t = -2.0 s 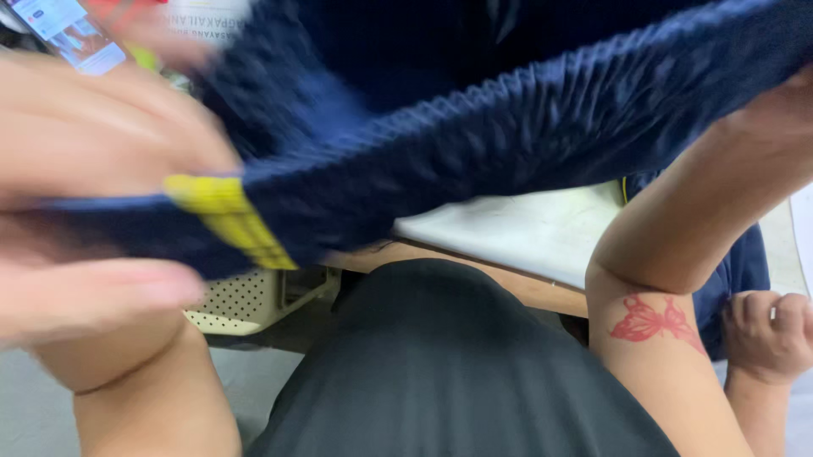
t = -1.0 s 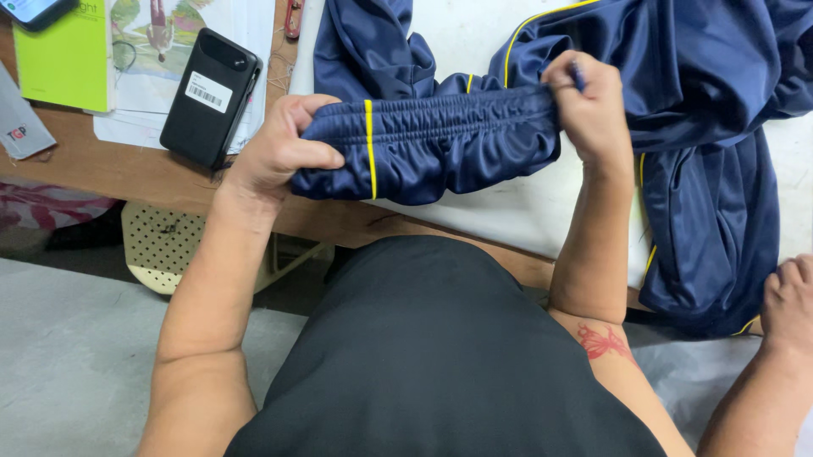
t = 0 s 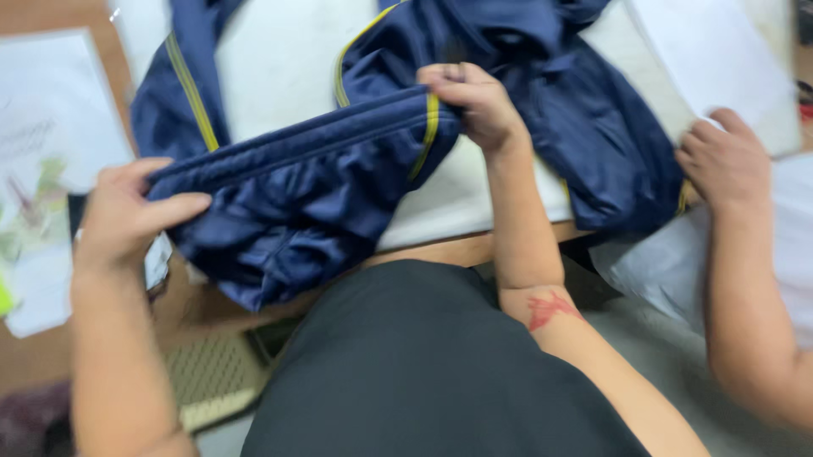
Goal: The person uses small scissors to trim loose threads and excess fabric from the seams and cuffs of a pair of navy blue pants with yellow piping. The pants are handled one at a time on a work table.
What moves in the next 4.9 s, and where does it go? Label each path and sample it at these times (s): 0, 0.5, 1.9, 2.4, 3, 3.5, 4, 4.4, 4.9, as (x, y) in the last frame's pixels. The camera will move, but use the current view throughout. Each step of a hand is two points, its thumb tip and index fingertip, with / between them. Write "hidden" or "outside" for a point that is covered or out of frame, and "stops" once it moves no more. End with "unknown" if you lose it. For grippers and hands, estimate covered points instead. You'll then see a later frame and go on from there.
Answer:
navy blue pants with yellow piping: (305, 184) (303, 204) (322, 183) (311, 146) (328, 173) (325, 189) (324, 191) (316, 188) (276, 178)
small blue-handled thread scissors: (455, 72) (468, 81) (462, 36) (341, 194) (354, 130) (301, 142) (295, 144) (328, 119) (362, 120)
left hand: (204, 205)/(198, 186) (184, 212)/(183, 190) (194, 235)/(198, 206) (316, 218)/(294, 168) (292, 155)/(275, 146) (279, 137)/(272, 141) (290, 137)/(286, 142) (232, 236)/(221, 239) (178, 238)/(174, 214)
right hand: (423, 80)/(427, 89) (453, 89)/(447, 111) (446, 53)/(442, 80) (344, 188)/(305, 169) (338, 137)/(330, 145) (301, 146)/(315, 133) (294, 152)/(315, 152) (318, 125)/(328, 105) outside

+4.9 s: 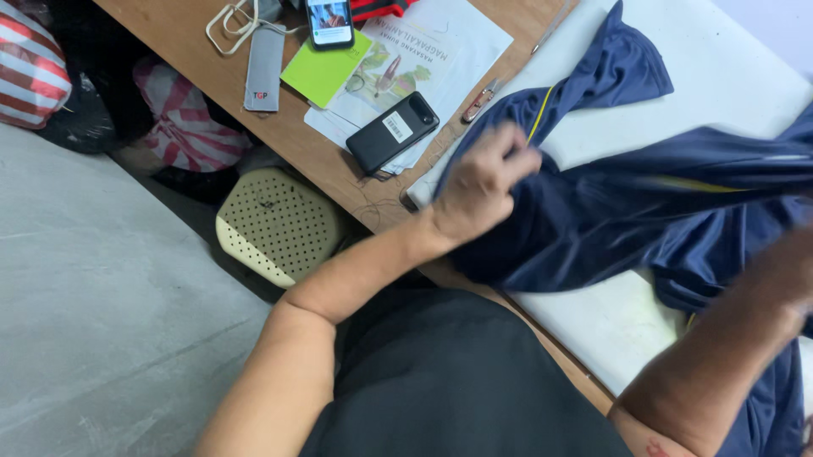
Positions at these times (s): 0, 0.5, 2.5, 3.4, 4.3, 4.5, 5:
navy blue pants with yellow piping: (584, 209) (601, 194) (607, 270) (577, 221) (586, 207) (581, 203) (597, 206)
small blue-handled thread scissors: (662, 235) (695, 266) (732, 354) (647, 322) (679, 264) (633, 236) (631, 241)
left hand: (496, 177)/(526, 166) (512, 209)/(537, 202) (534, 195)/(575, 136) (487, 256)/(529, 252) (522, 188)/(516, 170) (519, 196)/(531, 166) (570, 214)/(584, 211)
right hand: (764, 153)/(768, 163) (681, 249)/(684, 241) (717, 331)/(714, 323) (632, 309)/(647, 316) (674, 248)/(678, 241) (632, 246)/(644, 226) (624, 228)/(617, 226)

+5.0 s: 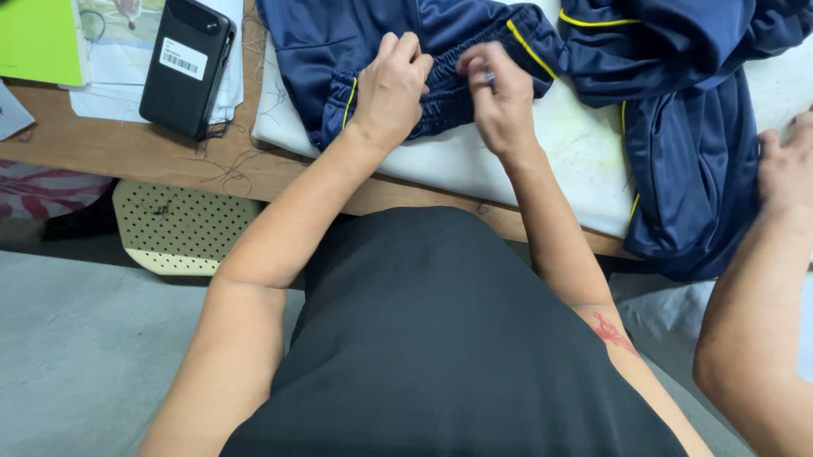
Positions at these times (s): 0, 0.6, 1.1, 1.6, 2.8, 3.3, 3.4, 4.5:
navy blue pants with yellow piping: (432, 57) (435, 67) (427, 63) (428, 64) (428, 65) (427, 65) (425, 64) (422, 73)
small blue-handled thread scissors: (489, 77) (483, 59) (452, 90) (446, 88) (441, 84) (443, 84) (442, 78) (444, 105)
left hand: (419, 81)/(427, 70) (426, 83)/(418, 86) (424, 80)/(415, 82) (422, 76)/(411, 81) (416, 58)/(404, 68) (415, 59)/(403, 69) (412, 52)/(404, 64) (409, 87)/(403, 76)
right hand: (475, 66)/(467, 68) (479, 70)/(483, 58) (444, 93)/(463, 91) (437, 91)/(459, 92) (433, 91)/(456, 88) (430, 86)/(455, 85) (431, 81)/(453, 80) (443, 113)/(463, 101)

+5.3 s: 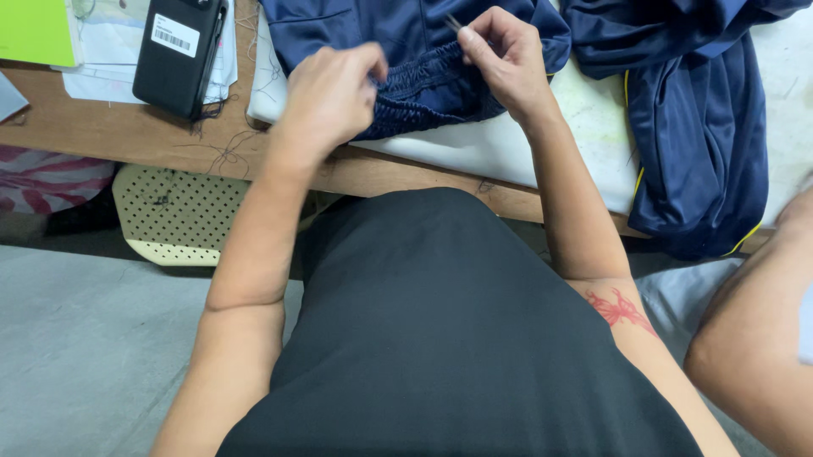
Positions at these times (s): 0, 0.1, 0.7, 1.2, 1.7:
small blue-handled thread scissors: (461, 30) (462, 29) (440, 61) (539, 14) (534, 13)
left hand: (376, 86)/(389, 71) (398, 60)/(422, 38) (403, 46)/(402, 46) (321, 43)/(318, 41) (337, 60)/(318, 72)
right hand: (456, 38)/(466, 44) (460, 36)/(470, 43) (433, 69)/(455, 61) (499, 11)/outside (510, 26)/(501, 52)

